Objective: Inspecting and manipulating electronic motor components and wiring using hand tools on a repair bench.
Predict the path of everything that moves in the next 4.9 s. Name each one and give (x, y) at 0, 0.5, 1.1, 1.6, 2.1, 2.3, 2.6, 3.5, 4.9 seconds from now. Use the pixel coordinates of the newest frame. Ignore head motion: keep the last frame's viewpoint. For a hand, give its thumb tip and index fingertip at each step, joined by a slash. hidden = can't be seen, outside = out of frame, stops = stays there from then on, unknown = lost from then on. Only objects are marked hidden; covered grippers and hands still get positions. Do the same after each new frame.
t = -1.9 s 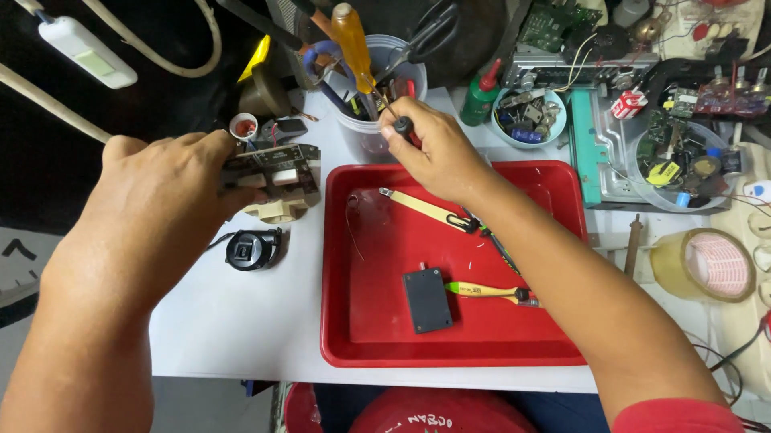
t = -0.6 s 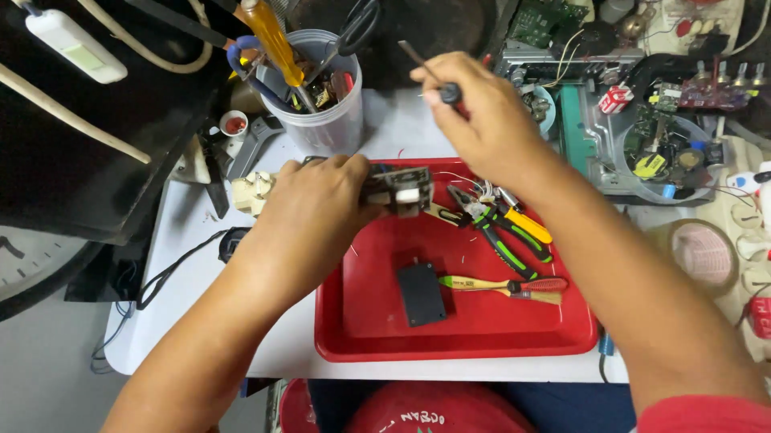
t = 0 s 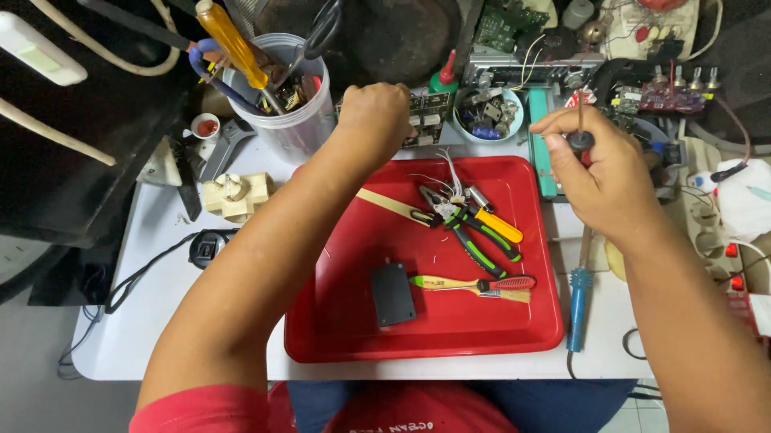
long circuit board with white connectors: (416, 118) (421, 124) (378, 132) (425, 128) stops
red and black screwdriver: (581, 140) (548, 144) (421, 132) (310, 107) (332, 94) (332, 97) (335, 100) (332, 105) (332, 106)
left hand: (413, 133)/(398, 110) (418, 141)/(402, 111) (383, 196)/(371, 129) (194, 164)/(218, 106) (220, 134)/(246, 108) (240, 128)/(255, 120) (247, 116)/(254, 126) stops
right hand: (554, 138)/(547, 138) (525, 144)/(520, 143) (400, 133)/(400, 133) (306, 119)/(303, 113) (326, 104)/(327, 102) (328, 106)/(327, 103) (332, 109)/(328, 103) stops

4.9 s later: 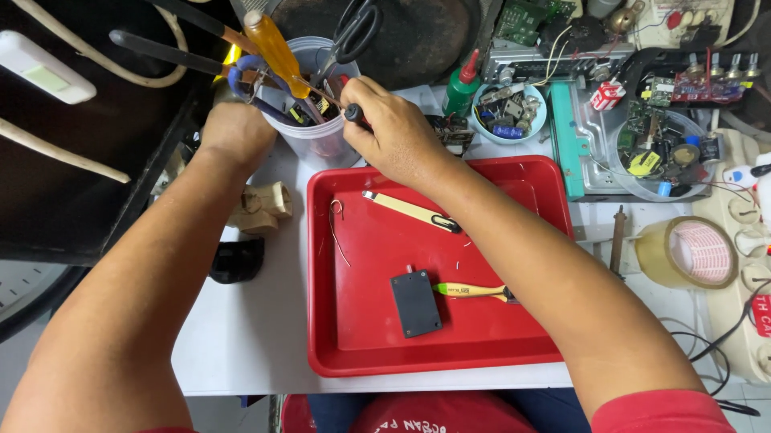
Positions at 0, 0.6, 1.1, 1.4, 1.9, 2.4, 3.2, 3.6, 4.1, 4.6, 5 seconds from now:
red and black screwdriver: (353, 113) (356, 113) (356, 113) (359, 111) (400, 127) (486, 163) outside outside (747, 164) (639, 192) (568, 202)
small dark component with copper wire: hidden hidden hidden hidden (256, 139) (317, 189) hidden hidden hidden hidden hidden
tiny metal screw: hidden hidden hidden hidden hidden hidden hidden hidden (691, 146) (592, 176) (521, 196)
left hand: (259, 123)/(263, 136) (261, 127)/(267, 132) (255, 141)/(244, 148) (245, 120)/(239, 113) (238, 152)/(232, 146) (349, 181)/(348, 165) (565, 124)/(576, 120) (558, 137)/(574, 124) (471, 168)/(454, 179) (462, 349)/(420, 251) (429, 345)/(423, 266)
right hand: (352, 122)/(349, 115) (353, 122)/(349, 115) (354, 122)/(351, 115) (352, 117)/(348, 109) (389, 126)/(389, 125) (471, 159)/(465, 158) outside outside/(768, 148) (685, 150)/(705, 148) (594, 186)/(594, 181) (523, 205)/(525, 194)

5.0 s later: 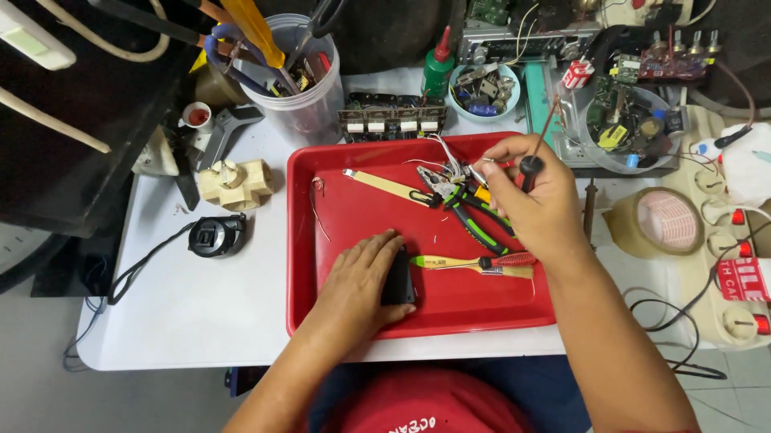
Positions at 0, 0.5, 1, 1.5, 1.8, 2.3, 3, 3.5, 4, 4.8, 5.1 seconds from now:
red and black screwdriver: (531, 165) (518, 168) (473, 194) (455, 201) (443, 227) (437, 223) (441, 226) (443, 225) (470, 225) (497, 233) (501, 220)
small black box: (399, 279) (395, 277) (390, 276) (390, 276) (390, 276) (390, 276) (390, 276) (390, 276) (390, 276) (400, 285) (347, 215)
tiny metal screw: (488, 161) (472, 164) (430, 181) (414, 193) (374, 171) (380, 179) (384, 188) (384, 188) hidden hidden hidden
left hand: (407, 317)/(401, 240) (404, 320)/(400, 234) (421, 183)/(423, 177) (412, 189)/(413, 192) (364, 165)/(375, 169) (372, 172)/(382, 181) (378, 186)/(378, 190) (380, 183)/(384, 191) (383, 260)/(361, 205) (407, 308)/(376, 259) (355, 210)/(348, 194)
right hand: (490, 170)/(492, 159) (480, 169)/(473, 162) (441, 192)/(440, 179) (427, 206)/(433, 175) (438, 234)/(430, 204) (431, 227)/(425, 194) (436, 235)/(430, 206) (441, 234)/(441, 219) (469, 238)/(466, 219) (499, 245)/(494, 227) (508, 233)/(500, 213)

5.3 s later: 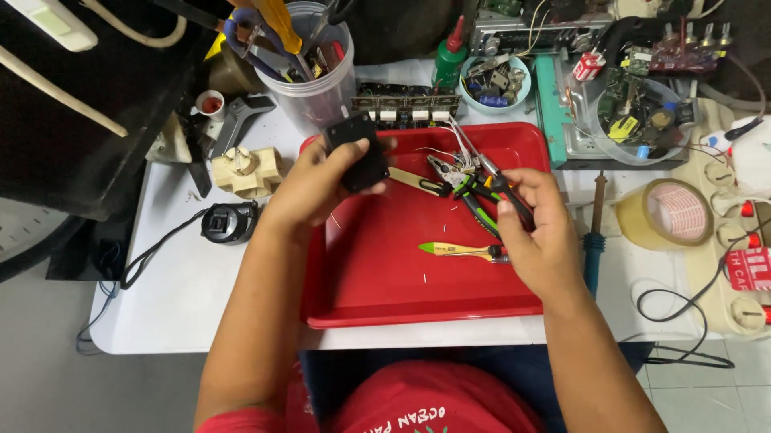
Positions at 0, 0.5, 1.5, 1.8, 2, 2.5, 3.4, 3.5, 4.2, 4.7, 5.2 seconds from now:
red and black screwdriver: (500, 184) (466, 199) (461, 216) (457, 215) (455, 214) (451, 214) (446, 220) stops
small black box: (358, 153) (362, 160) (361, 160) (362, 160) (362, 160) (365, 162) (365, 169) stops
left hand: (373, 137)/(373, 137) (343, 122)/(380, 142) (330, 124)/(380, 138) (335, 124)/(378, 140) (338, 124)/(378, 142) (347, 128)/(382, 144) (359, 139)/(385, 150) (356, 136)/(384, 151) (361, 137)/(388, 160) stops
right hand: (507, 202)/(505, 176) (474, 216)/(481, 196) (471, 229)/(475, 216) (466, 226)/(469, 213) (464, 226)/(466, 213) (460, 228)/(460, 213) (463, 247)/(474, 224) (462, 243)/(471, 222) (476, 230)/(476, 203) (480, 229)/(475, 211) (477, 232)/(475, 236)

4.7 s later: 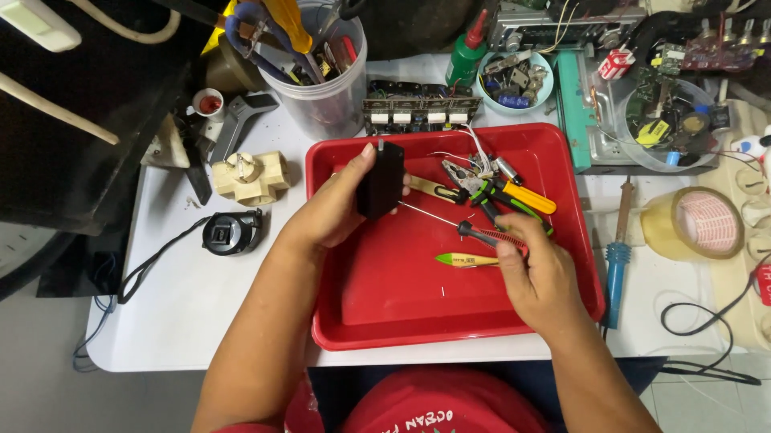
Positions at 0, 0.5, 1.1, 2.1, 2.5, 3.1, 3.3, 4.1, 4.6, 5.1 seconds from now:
left hand: (377, 145)/(403, 166) (378, 147)/(400, 166) (388, 149)/(400, 153) (386, 152)/(404, 153) (386, 151)/(399, 153) (387, 152)/(400, 159) (386, 151)/(396, 157) (393, 152)/(401, 159) (393, 154)/(401, 158) (387, 151)/(401, 163)
right hand: (505, 243)/(498, 222) (500, 245)/(496, 247) (488, 265)/(502, 230) (491, 264)/(503, 240) (485, 266)/(500, 235) (486, 269)/(504, 236) (487, 258)/(498, 247) (491, 261)/(504, 235) (486, 262)/(501, 236) (496, 260)/(506, 236)

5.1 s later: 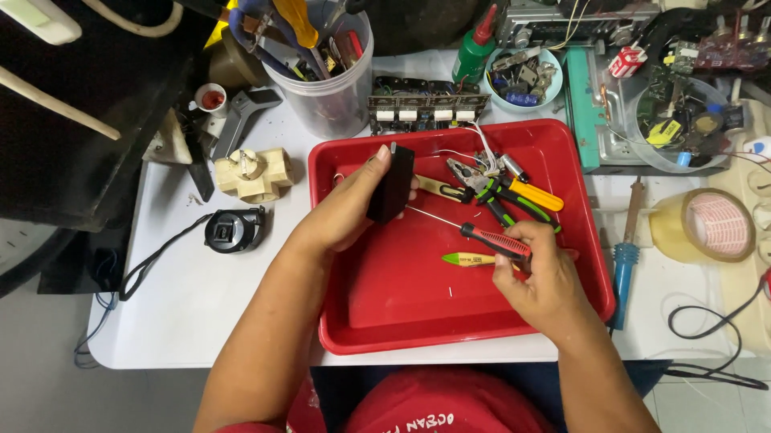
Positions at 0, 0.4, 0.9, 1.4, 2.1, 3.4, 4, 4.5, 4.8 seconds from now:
left hand: (394, 147)/(407, 159) (395, 146)/(411, 163) (396, 144)/(414, 167) (398, 144)/(416, 174) stops

